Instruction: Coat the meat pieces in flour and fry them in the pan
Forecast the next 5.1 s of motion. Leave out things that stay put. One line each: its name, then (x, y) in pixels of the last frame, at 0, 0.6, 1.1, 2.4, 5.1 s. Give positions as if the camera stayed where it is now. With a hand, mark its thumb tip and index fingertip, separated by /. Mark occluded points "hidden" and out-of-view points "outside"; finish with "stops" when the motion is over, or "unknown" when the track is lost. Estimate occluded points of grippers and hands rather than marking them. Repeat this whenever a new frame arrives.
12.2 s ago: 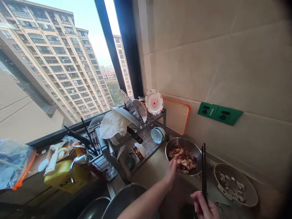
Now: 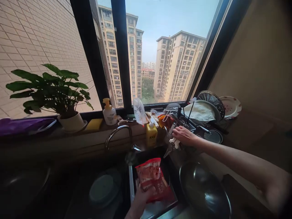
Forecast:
white-handled kitchen scissors: (172, 145) outside hidden hidden hidden
red seasoning packet with food picture: (152, 179) outside outside hidden hidden
left hand: (155, 188)/(153, 180) outside unknown
right hand: (178, 137)/(176, 138) outside unknown

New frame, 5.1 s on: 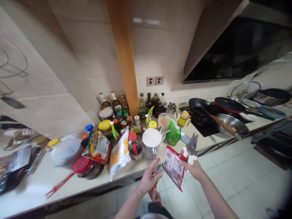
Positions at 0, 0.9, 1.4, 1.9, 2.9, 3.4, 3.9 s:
white-handled kitchen scissors: (191, 150) (85, 191) (45, 203) (44, 197) (35, 195) (42, 181) (46, 170)
red seasoning packet with food picture: (154, 189) outside outside outside outside outside outside
red seasoning packet with white label: (174, 167) outside outside (11, 217) (27, 210) outside outside
left hand: (163, 172)/(161, 161) outside outside outside/(17, 209) (27, 198)/(28, 202) (19, 199)/(22, 203) outside
right hand: (179, 160)/(181, 156) (89, 199)/(88, 186) (48, 209)/(53, 198) (42, 208)/(52, 198) (26, 209)/(35, 203) unknown

